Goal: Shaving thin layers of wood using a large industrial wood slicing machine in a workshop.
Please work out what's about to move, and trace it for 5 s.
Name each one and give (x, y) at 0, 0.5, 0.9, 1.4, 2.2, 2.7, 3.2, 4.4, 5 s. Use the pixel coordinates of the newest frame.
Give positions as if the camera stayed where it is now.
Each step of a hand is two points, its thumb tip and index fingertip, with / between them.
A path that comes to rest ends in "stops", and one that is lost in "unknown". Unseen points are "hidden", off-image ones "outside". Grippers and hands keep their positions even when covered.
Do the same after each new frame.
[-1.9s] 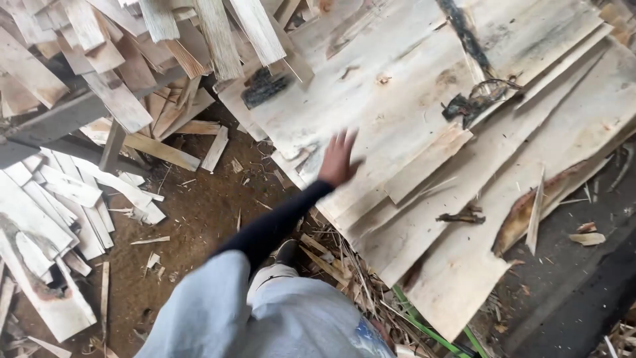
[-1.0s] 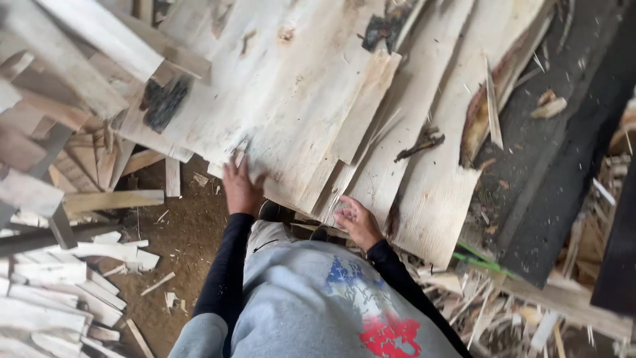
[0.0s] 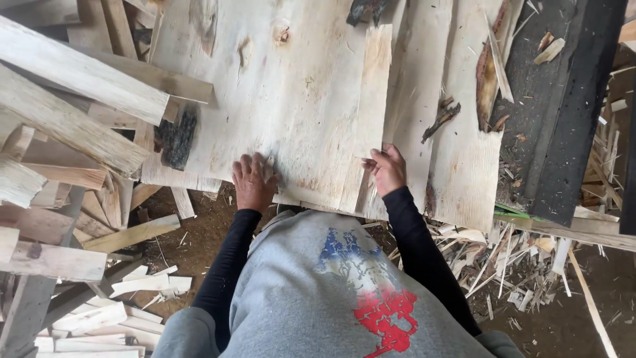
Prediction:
short narrow pale veneer strip: (374, 92) (280, 142) hidden hidden hidden hidden hidden hidden hidden
large knotty veneer sheet with black stain: (296, 62) (296, 62) (296, 62) (298, 53) (295, 53) (298, 43) (296, 47) (348, 64) (359, 67)
left hand: (276, 177)/(255, 154) (291, 181)/(290, 171) (254, 170)/(234, 154) (226, 177)/(194, 177) (192, 193)/(194, 193) (196, 186)/(201, 184) (227, 192)/(230, 191) (272, 198)/(278, 195) (286, 179)/(279, 172)
right hand: (371, 152)/(375, 147) (325, 166)/(319, 161) (191, 56)/outside (349, 170)/(373, 153) (345, 163)/(353, 157) (356, 145)/(357, 139) (358, 119)/(366, 121) (402, 182)/(425, 175) (384, 161)/(407, 140)

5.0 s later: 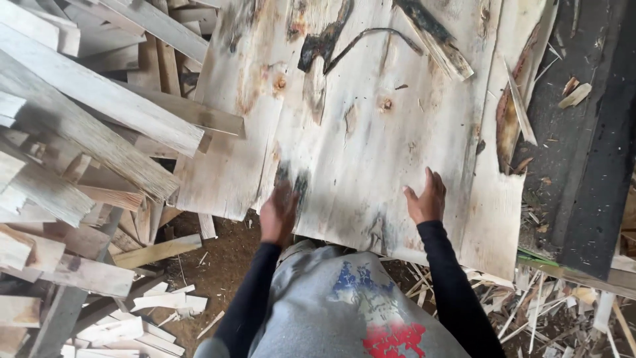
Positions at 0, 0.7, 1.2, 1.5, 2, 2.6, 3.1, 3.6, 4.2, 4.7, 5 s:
veneer strip with dark bark backing: (432, 35) (432, 35) outside outside (430, 11) outside (446, 67) (416, 71) (382, 36) (385, 45) (388, 42)
jagged bark piece with curled stringy tail: (320, 45) (320, 45) (320, 45) (332, 42) (342, 31) (409, 18) (416, 74) (386, 97) (374, 91) (377, 90) (378, 84)
ragged veneer scrap with orange stains: (316, 15) (316, 15) (316, 15) (316, 15) (316, 15) hidden hidden (360, 6) outside stops
left hand: (304, 202)/(298, 195) (326, 135)/(299, 121) unknown
right hand: (405, 186)/(430, 166) (400, 56)/(429, 17) (406, 49)/(424, 17) (413, 45)/(425, 19) (433, 34)/(436, 4) (532, 54)/(533, 29) (483, 125)/(482, 111) (440, 135)/(453, 124) (388, 102)/(405, 89) (387, 105)/(396, 108) (391, 103)/(397, 106)

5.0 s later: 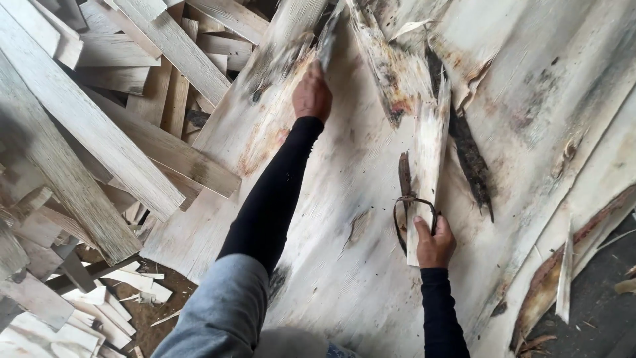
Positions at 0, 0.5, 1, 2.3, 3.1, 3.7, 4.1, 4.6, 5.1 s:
veneer strip with dark bark backing: (428, 169) (402, 183) (402, 186) outside hidden hidden hidden hidden hidden
jagged bark piece with curled stringy tail: (404, 199) (420, 239) (433, 249) (408, 254) (468, 275) stops
broad grey-black bark chunk: (327, 42) (433, 220) (428, 240) outside hidden hidden hidden hidden hidden
long pointed dark bark strip: (469, 157) (469, 157) (469, 157) (392, 203) (394, 186) (375, 250) (387, 244) (390, 259) outside
ragged veneer scrap with orange stains: (390, 72) (390, 72) (390, 72) (431, 151) (375, 109) (380, 157) (399, 178) (426, 173) (542, 357)
left hand: (320, 80)/(315, 61) (366, 232)/(369, 211) (387, 177)/(391, 164) (383, 114)/(370, 89) (350, 107)/(342, 88) (352, 93)/(347, 64) (422, 42)/(450, 17) (422, 52)/(440, 36) (400, 7)/outside
right hand: (417, 218)/(424, 222) (393, 238)/(396, 231) (399, 250)/(414, 240) outside (387, 184)/(400, 180) (367, 223)/(377, 226) (364, 236)/(372, 237) (361, 258)/(363, 253) (484, 347)/(487, 356)

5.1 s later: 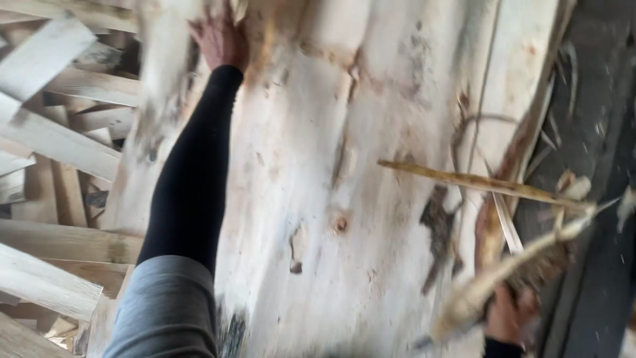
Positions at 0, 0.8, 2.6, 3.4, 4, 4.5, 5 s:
large knotty veneer sheet with black stain: (343, 179) (343, 179) (343, 179) (343, 179) (338, 203) (324, 214) (324, 249)
left hand: (242, 23)/(234, 1) (347, 244)/(331, 220) (341, 223)/(321, 199) (259, 340)/(222, 330) (249, 343)/(240, 325) (236, 342)/(227, 329) (226, 357)/(221, 341)
right hand: (489, 271)/(496, 277) (562, 203)/(588, 185) outside (417, 331)/(443, 309) (421, 329)/(452, 315) (425, 337)/(453, 326) outside

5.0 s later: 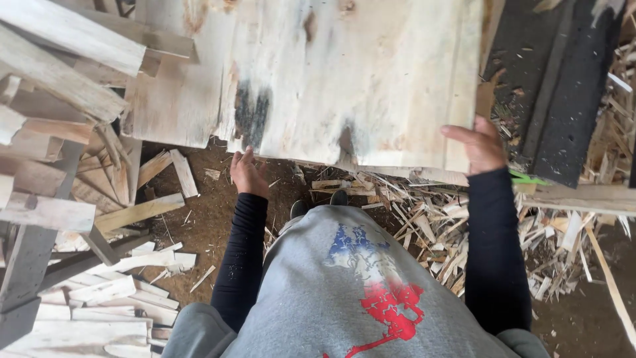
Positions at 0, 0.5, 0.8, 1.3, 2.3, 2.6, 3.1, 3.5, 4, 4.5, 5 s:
large knotty veneer sheet with black stain: (353, 50) (347, 41) (352, 38) (334, 32) (388, 29) (366, 28) (286, 51) (287, 80) stops
left hand: (249, 150)/(238, 152) (247, 161)/(250, 162) (283, 171)/(293, 169) (310, 172)/(318, 171) (355, 167)/(359, 168) (339, 147)/(333, 136) (324, 77)/(290, 69) (377, 38)/(357, 14) (388, 56)/(348, 41) (382, 61)/(339, 49) (382, 61)/(340, 49)
right hand: (442, 135)/(441, 122) (422, 167)/(425, 156) (417, 168)/(418, 159) (412, 140)/(424, 103) (475, 182)/(473, 172) (477, 187)/(477, 172) (474, 155)/(475, 144) (497, 104)/(511, 89) (534, 8)/outside outside/(612, 0) (603, 23)/(622, 30)

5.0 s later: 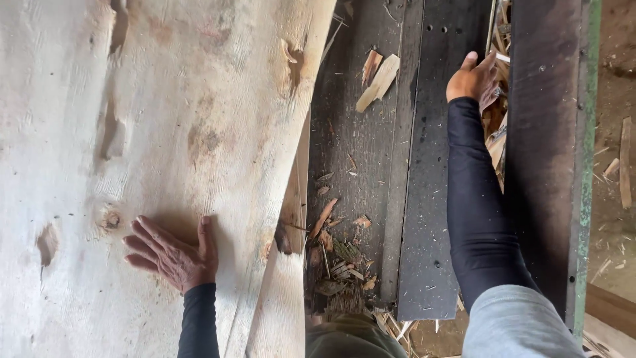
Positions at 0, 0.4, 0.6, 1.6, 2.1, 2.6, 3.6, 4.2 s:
long steel cutter blade with green handle: (552, 149) (552, 149) (552, 149) (552, 149) (510, 173) (551, 201) (512, 215) (502, 170)
left hand: (205, 219)/(137, 222) (207, 220)/(139, 222) (207, 218)/(139, 221) outside outside outside outside outside
right hand: (475, 52)/(499, 51) (440, 82)/(485, 71) (406, 111)/(442, 92) (486, 347)/(480, 334) outside outside outside (429, 337)/(422, 320)

